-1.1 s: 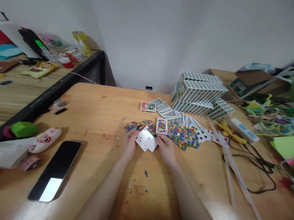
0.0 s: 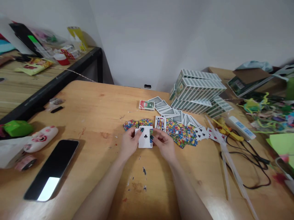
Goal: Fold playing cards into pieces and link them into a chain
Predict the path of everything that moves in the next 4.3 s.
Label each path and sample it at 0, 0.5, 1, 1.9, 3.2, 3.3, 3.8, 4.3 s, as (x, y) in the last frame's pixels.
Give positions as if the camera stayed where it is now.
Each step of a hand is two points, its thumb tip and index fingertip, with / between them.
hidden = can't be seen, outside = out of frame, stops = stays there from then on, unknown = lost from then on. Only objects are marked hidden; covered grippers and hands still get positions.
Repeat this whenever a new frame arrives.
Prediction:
left hand: (143, 130)/(140, 136) (141, 129)/(141, 128) (139, 130)/(139, 134) (145, 138)/(144, 137) (143, 136)/(145, 134) (142, 135)/(144, 134) (142, 135)/(144, 130) (141, 134)/(143, 131)
right hand: (153, 138)/(152, 130) (152, 137)/(151, 129) (150, 138)/(149, 136) (154, 136)/(154, 137) (156, 139)/(152, 138) (153, 141)/(150, 139) (153, 142)/(149, 139) (150, 145)/(147, 141)

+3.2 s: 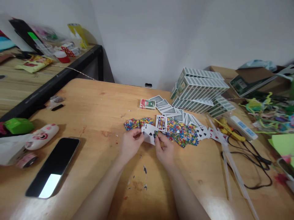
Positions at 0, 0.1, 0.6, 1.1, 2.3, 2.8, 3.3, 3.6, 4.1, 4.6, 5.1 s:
left hand: (144, 135)/(146, 133) (143, 134)/(145, 133) (143, 134)/(145, 129) (142, 133)/(144, 130) (145, 135)/(147, 133) (146, 136)/(148, 133) (142, 137)/(142, 141) (145, 137)/(144, 143) (143, 136)/(143, 141) (144, 135)/(144, 140) (145, 133)/(146, 134)
right hand: (157, 138)/(153, 137) (154, 140)/(150, 138) (154, 141)/(150, 138) (151, 144)/(147, 140) (157, 141)/(153, 136) (157, 139)/(155, 135) (155, 135)/(153, 131) (158, 134)/(156, 130) (155, 136)/(153, 139) (157, 134)/(154, 138) (153, 136)/(148, 139)

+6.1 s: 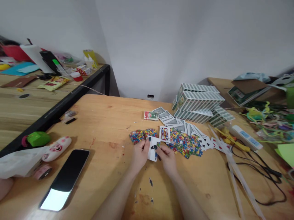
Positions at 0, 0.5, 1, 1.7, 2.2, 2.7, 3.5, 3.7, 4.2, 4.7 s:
folded playing cards with ace of clubs face: (153, 149) (155, 144) (151, 153) (150, 156) (149, 155) (154, 149) stops
left hand: (149, 141)/(147, 150) (149, 141)/(148, 143) (149, 148)/(148, 149) (152, 146)/(151, 148) (152, 145)/(149, 148) (150, 145)/(151, 144) (152, 151)/(156, 146) (153, 153)/(156, 146) (153, 153)/(157, 146) (152, 147)/(153, 147)
right hand: (156, 148)/(156, 155) (158, 146)/(157, 152) (155, 149)/(155, 150) (155, 152)/(152, 152) (156, 155)/(150, 150) (159, 147)/(159, 147) (161, 145)/(159, 145) (162, 145)/(160, 144) (162, 144)/(161, 143) (160, 146)/(158, 145)

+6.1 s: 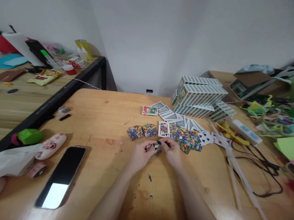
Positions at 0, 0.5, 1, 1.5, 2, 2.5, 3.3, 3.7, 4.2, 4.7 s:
folded playing cards with ace of clubs face: (156, 148) (155, 145) (153, 155) (153, 155) (152, 150) (154, 142) stops
left hand: (154, 147)/(157, 143) (151, 141)/(152, 139) (155, 142)/(154, 144) (154, 141)/(152, 147) (150, 137)/(151, 137) (148, 139)/(148, 131) stops
right hand: (160, 142)/(159, 143) (160, 140)/(160, 141) (155, 146)/(154, 152) (157, 150)/(152, 153) (155, 145)/(152, 145) (159, 141)/(156, 137) (159, 141)/(160, 130) (159, 141)/(160, 129) (159, 141)/(160, 131) (159, 141)/(158, 132)

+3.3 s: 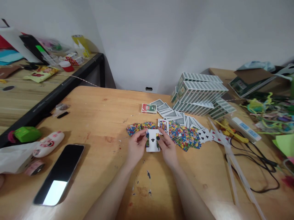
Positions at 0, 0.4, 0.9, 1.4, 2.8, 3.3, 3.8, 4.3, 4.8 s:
folded playing cards with ace of clubs face: (153, 141) (153, 140) (153, 140) (153, 140) (153, 144) (153, 146) (155, 148) (156, 150) (154, 152)
left hand: (147, 136)/(147, 129) (148, 136)/(148, 129) (147, 136)/(148, 129) (147, 136)/(148, 128) (148, 137)/(149, 134) (148, 139)/(149, 136) (148, 140)/(151, 138) (149, 142)/(151, 140) (149, 144)/(153, 143)
right hand: (158, 138)/(159, 127) (158, 138)/(159, 127) (158, 138)/(159, 128) (158, 138)/(157, 129) (159, 139)/(158, 135) (158, 140)/(156, 137) (159, 142)/(156, 140) (159, 143)/(157, 140) (157, 140)/(157, 146)

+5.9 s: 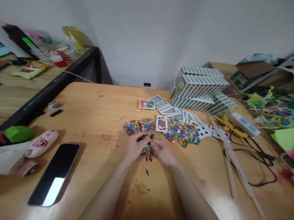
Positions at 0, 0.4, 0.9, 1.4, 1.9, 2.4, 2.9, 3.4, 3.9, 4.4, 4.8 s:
folded playing cards with ace of clubs face: (147, 145) (146, 147) (146, 147) (150, 148) (150, 148) (148, 146) (151, 137) (153, 138) stops
left hand: (149, 136)/(151, 134) (151, 138)/(153, 137) (149, 135)/(151, 139) (151, 137)/(154, 138) (153, 138)/(155, 139) (152, 136)/(153, 141) (148, 134)/(150, 132) (150, 140)/(154, 137) (150, 143)/(155, 136) (149, 145)/(156, 136) (149, 145)/(154, 134)
right hand: (149, 142)/(146, 147) (148, 144)/(146, 148) (147, 143)/(144, 146) (151, 142)/(145, 142) (152, 144)/(148, 147) (151, 148)/(146, 147) (157, 137)/(155, 135) (158, 137)/(156, 134) (159, 137)/(156, 135) (159, 136)/(157, 135) (161, 134)/(159, 133)

